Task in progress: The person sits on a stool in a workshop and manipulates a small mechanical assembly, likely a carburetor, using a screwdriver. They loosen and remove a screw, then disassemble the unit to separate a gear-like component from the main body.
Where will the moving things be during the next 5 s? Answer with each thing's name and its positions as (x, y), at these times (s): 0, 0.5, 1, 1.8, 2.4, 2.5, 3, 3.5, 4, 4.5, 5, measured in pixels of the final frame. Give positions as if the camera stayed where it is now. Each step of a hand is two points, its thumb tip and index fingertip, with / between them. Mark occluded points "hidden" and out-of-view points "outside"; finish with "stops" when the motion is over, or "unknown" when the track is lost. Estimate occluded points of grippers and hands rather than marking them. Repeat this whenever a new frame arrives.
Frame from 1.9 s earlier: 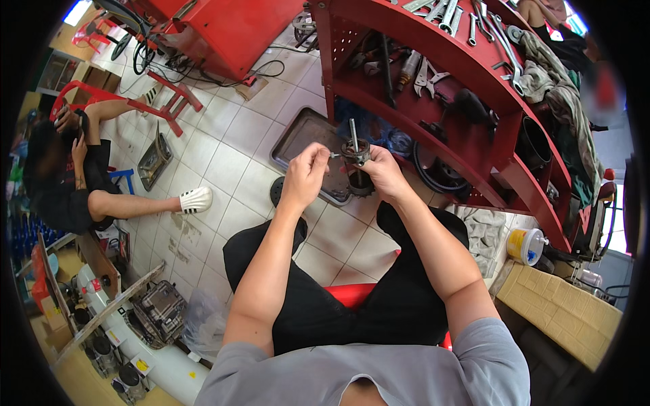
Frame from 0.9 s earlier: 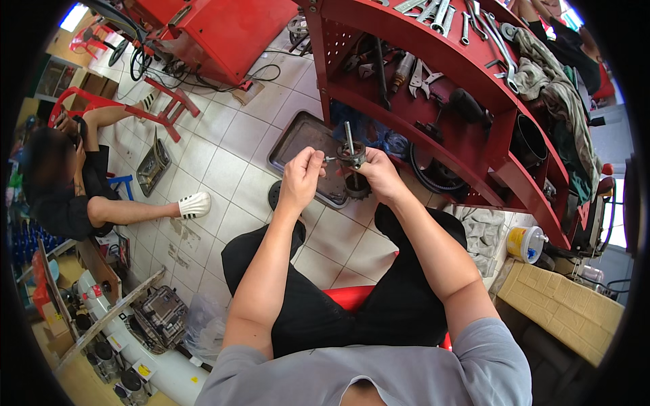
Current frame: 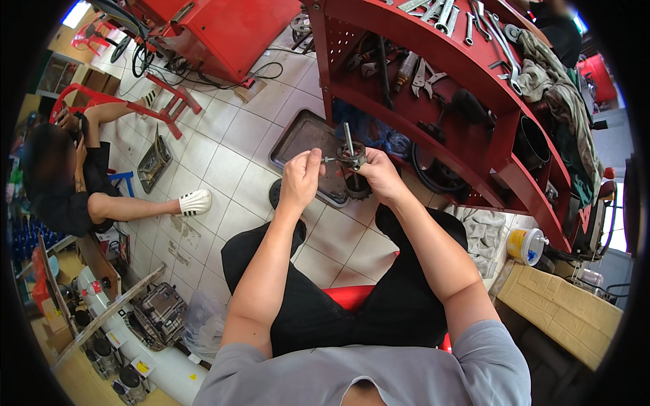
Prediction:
cylindrical metal assembly with shaft and sprocket: (352, 162) (354, 161) (351, 163) (351, 163) (352, 161) (353, 159) (336, 182) (339, 180) (363, 175) (369, 168) (376, 149)
small silver bolt: (328, 159) (331, 156) (326, 160) (325, 160) (327, 157) (322, 159) (318, 159) hidden hidden hidden (334, 130)
left hand: (319, 149)/(319, 163) (321, 153)/(322, 155) (318, 149)/(319, 161) (315, 148)/(321, 159) (316, 148)/(320, 161) (307, 144)/(314, 160) (309, 163)/(323, 164) (316, 166)/(335, 165) (325, 180)/(331, 188) (336, 185)/(333, 186) (333, 138)/(329, 132)
right hand: (345, 162)/(341, 161) (347, 159)/(343, 157) (344, 163)/(339, 160) (344, 163)/(339, 159) (346, 159)/(341, 156) (347, 158)/(341, 155) (333, 183)/(332, 173) (337, 186)/(338, 181) (359, 179)/(356, 174) (361, 172)/(361, 167) (369, 148)/(366, 142)

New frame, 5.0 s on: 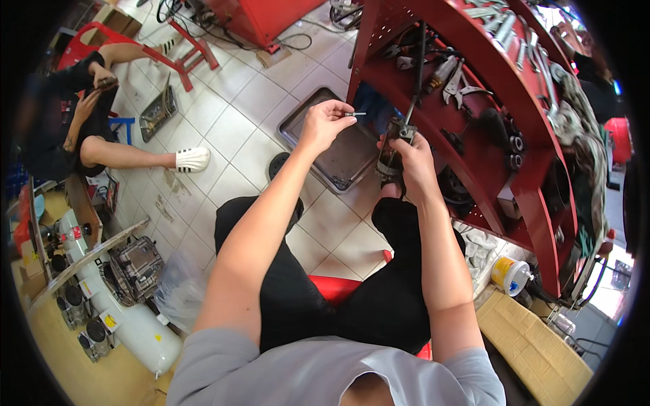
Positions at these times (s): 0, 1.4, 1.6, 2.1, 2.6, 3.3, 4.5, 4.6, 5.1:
cylindrical metal assembly with shaft and sprocket: (397, 144) (373, 189) (370, 191) (368, 193) (366, 189) (363, 193) (364, 193) stops
small silver bolt: (355, 114) (350, 176) (350, 183) (346, 184) hidden hidden (342, 179) (344, 179) (347, 181)
left hand: (353, 122)/(349, 115) (346, 194)/(344, 172) (344, 186)/(344, 172) (340, 186)/(341, 175) (338, 187)/(341, 178) (338, 185)/(339, 175) (331, 177)/(334, 167) (332, 177)/(335, 167) (340, 182)/(342, 173)
right hand: (390, 141)/(388, 134) (361, 187)/(366, 181) (360, 189)/(365, 182) (352, 193)/(363, 178) (353, 185)/(361, 178) (350, 183)/(359, 180) (349, 192)/(358, 182) (355, 187)/(359, 182) (360, 188)/(366, 182)

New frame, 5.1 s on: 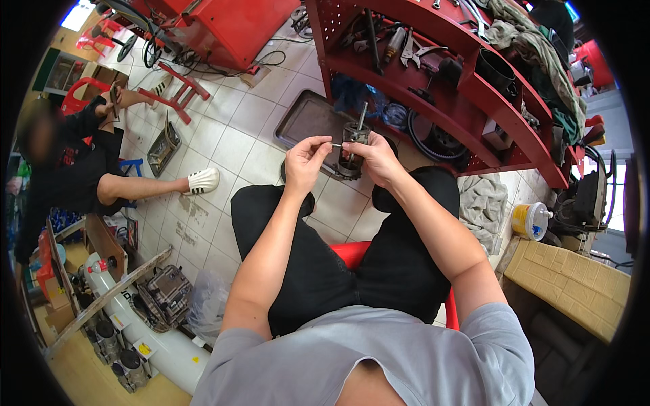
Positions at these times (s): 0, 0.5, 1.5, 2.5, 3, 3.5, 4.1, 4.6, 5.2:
cylindrical metal assembly with shaft and sprocket: (353, 145) (354, 145) (355, 146) (354, 145) (354, 146) (356, 149) (360, 141) (357, 137) (378, 141)
left hand: (328, 145)/(329, 140) (323, 147)/(324, 145) (328, 149)/(329, 150) (329, 147)/(329, 154) (335, 154)/(327, 158) (325, 146)/(325, 163) (319, 137)/(328, 138) (337, 131)/(345, 135) (343, 166)/(344, 169)

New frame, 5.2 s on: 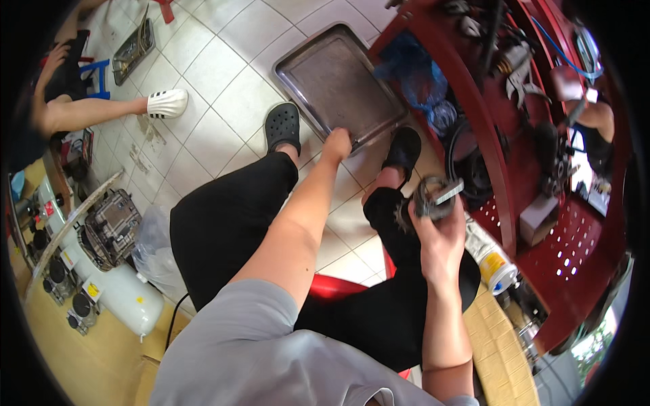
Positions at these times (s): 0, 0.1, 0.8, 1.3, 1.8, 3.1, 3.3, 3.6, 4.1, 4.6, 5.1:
cylindrical metal assembly with shaft and sprocket: (431, 201) (430, 198) (406, 192) (331, 338) (300, 387) outside outside outside outside stops
left hand: (349, 135)/(348, 137) (352, 138)/(351, 141) (390, 122)/(384, 120) (352, 340)/(363, 324) (288, 386)/(340, 387) outside outside outside outside outside outside
right hand: (417, 206)/(429, 185) (413, 205)/(426, 187) (396, 206)/(398, 189) (318, 365)/(330, 332) (307, 394)/(336, 380) outside outside outside outside outside outside

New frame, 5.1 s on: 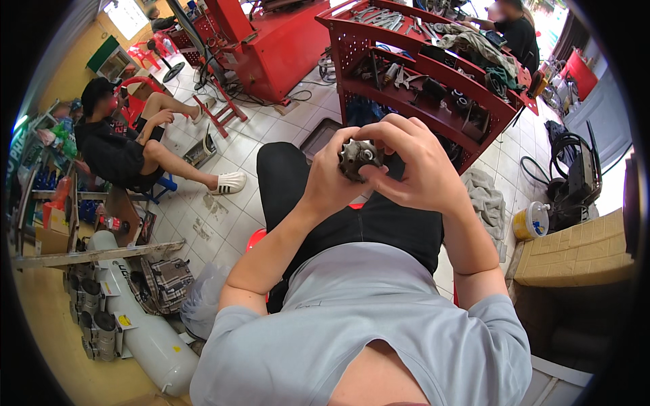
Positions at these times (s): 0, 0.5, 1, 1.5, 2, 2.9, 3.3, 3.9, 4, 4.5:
cylindrical metal assembly with shaft and sprocket: (360, 160) (359, 164) (357, 163) (364, 163) (356, 161) (367, 195) (369, 199) stops
left hand: (383, 173)/(366, 135) (383, 175)/(366, 140) (381, 175)/(366, 140) (386, 177)/(371, 139) (378, 175)/(363, 139) (392, 212)/(386, 174) stops
right hand: (367, 172)/(370, 149) (373, 169)/(371, 148) (367, 177)/(371, 156) (385, 167)/(392, 154) (508, 111)/(478, 135) (418, 175)/(418, 171) (415, 188)/(417, 176) (412, 187)/(416, 177) (413, 188)/(417, 177) (401, 198)/(410, 183)

